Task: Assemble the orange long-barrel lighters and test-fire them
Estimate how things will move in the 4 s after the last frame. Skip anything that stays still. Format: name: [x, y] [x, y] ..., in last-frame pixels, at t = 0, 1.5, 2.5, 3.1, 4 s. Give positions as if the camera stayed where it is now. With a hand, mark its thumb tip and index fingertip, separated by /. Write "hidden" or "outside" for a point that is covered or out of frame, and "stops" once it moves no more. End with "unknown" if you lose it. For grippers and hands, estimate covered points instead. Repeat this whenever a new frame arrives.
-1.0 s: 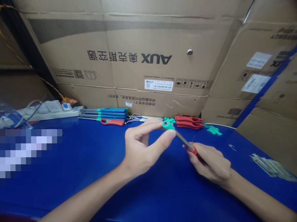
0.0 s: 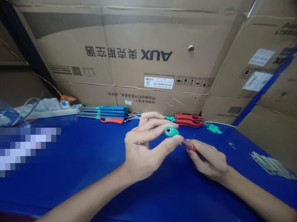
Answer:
green plastic nozzle sleeve: [171, 131] [185, 149] [186, 150] [187, 149] [185, 142]
left hand: [184, 137]/[185, 133] [199, 161]/[185, 152] [199, 161]/[193, 143] [188, 148]/[193, 139] [171, 129]/[172, 113]
right hand: [190, 149]/[185, 148] [188, 155]/[182, 153] [187, 154]/[183, 153] [188, 152]/[184, 150] [189, 147]/[184, 144]

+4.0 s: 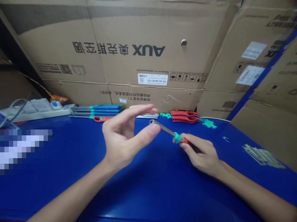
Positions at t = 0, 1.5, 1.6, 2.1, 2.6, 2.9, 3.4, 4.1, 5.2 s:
green plastic nozzle sleeve: [177, 138] [164, 131] [162, 129] [156, 122] [158, 124] [156, 123] [154, 120] [155, 121] [151, 116]
left hand: [159, 126]/[158, 109] [171, 139]/[175, 136] [167, 134]/[170, 132] [162, 127]/[164, 121] [164, 131]/[169, 122] [163, 129]/[166, 121] [162, 123]/[156, 116] [163, 125]/[167, 119] [158, 120]/[155, 112]

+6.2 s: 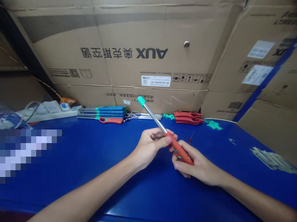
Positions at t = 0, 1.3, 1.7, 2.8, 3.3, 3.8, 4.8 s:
green plastic nozzle sleeve: [141, 101] [138, 108] [140, 103] [138, 105] stops
left hand: [174, 138]/[174, 134] [174, 139]/[172, 133] [151, 116]/[151, 108] [143, 107]/[144, 106] [144, 107]/[144, 107] [143, 107]/[145, 105] [143, 107]/[143, 108]
right hand: [173, 162]/[169, 151] [174, 157]/[173, 153] [176, 155]/[175, 151] [173, 156]/[172, 152] [174, 154]/[171, 152] [175, 159]/[176, 156] [174, 154]/[173, 152]

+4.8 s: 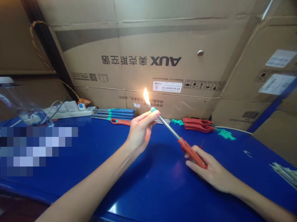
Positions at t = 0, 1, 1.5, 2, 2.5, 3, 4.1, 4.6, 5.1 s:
orange long-barrel lighter: [181, 140] [182, 142] [180, 141] [178, 139] [182, 143] [185, 145] [185, 146] [185, 145] [187, 148]
green plastic nozzle sleeve: [154, 110] [156, 110] [154, 109] [153, 109] [157, 112] [157, 113] [157, 112] [158, 112] [159, 118]
left hand: [159, 112]/[158, 113] [159, 113]/[162, 111] [158, 112]/[160, 112] [156, 111]/[157, 111] [161, 115]/[160, 114] [167, 120]/[167, 116] [186, 142]/[189, 140] [185, 140]/[185, 138] [188, 142]/[188, 142]
right hand: [186, 161]/[184, 159] [188, 168]/[188, 164] [186, 166]/[187, 162] [189, 160]/[179, 154] [188, 159]/[184, 157] [194, 160]/[187, 158] [193, 160]/[184, 158] [192, 159]/[185, 160] [188, 157]/[184, 153]

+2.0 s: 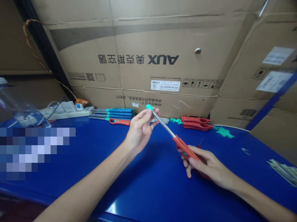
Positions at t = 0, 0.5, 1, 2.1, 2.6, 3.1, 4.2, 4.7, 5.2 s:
orange long-barrel lighter: [176, 138] [180, 142] [183, 144] [183, 145] [183, 143] [186, 147] [192, 153] [194, 151] [199, 151]
green plastic nozzle sleeve: [150, 108] [155, 111] [155, 112] [155, 111] [156, 111] [157, 117] [164, 115] [163, 117] [169, 120]
left hand: [153, 110]/[155, 110] [158, 114]/[158, 113] [165, 120]/[165, 115] [184, 141]/[187, 139] [183, 139]/[183, 136] [186, 141]/[186, 141] [192, 148]/[194, 149] [186, 137]/[185, 131] [172, 123]/[174, 117]
right hand: [187, 159]/[177, 153] [187, 157]/[182, 156] [192, 159]/[185, 157] [191, 159]/[182, 157] [190, 158]/[183, 159] [186, 156]/[182, 152] [190, 159]/[188, 174] [193, 158]/[191, 163] [197, 157]/[195, 154]

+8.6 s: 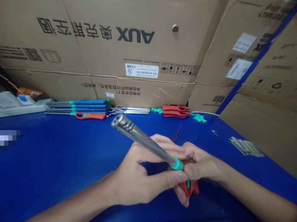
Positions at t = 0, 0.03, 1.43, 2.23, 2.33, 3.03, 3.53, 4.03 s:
orange long-barrel lighter: [182, 172] [182, 172] [175, 152] [174, 149] [174, 149] [172, 149] [172, 147] [171, 146]
green plastic nozzle sleeve: [176, 165] [176, 165] [147, 131] [136, 119] [134, 119] [132, 119] [133, 115] [130, 115]
left hand: [185, 174]/[199, 154] [186, 176]/[200, 155] [159, 138]/[156, 133] [140, 122]/[143, 113] [142, 122]/[141, 113] [136, 118]/[145, 111] [134, 117]/[138, 107] [131, 113]/[142, 107]
right hand: [187, 175]/[173, 193] [187, 174]/[178, 196] [179, 156]/[174, 165] [179, 152]/[175, 162] [178, 152]/[174, 161] [177, 150]/[174, 160] [175, 151]/[172, 159] [173, 150]/[171, 158]

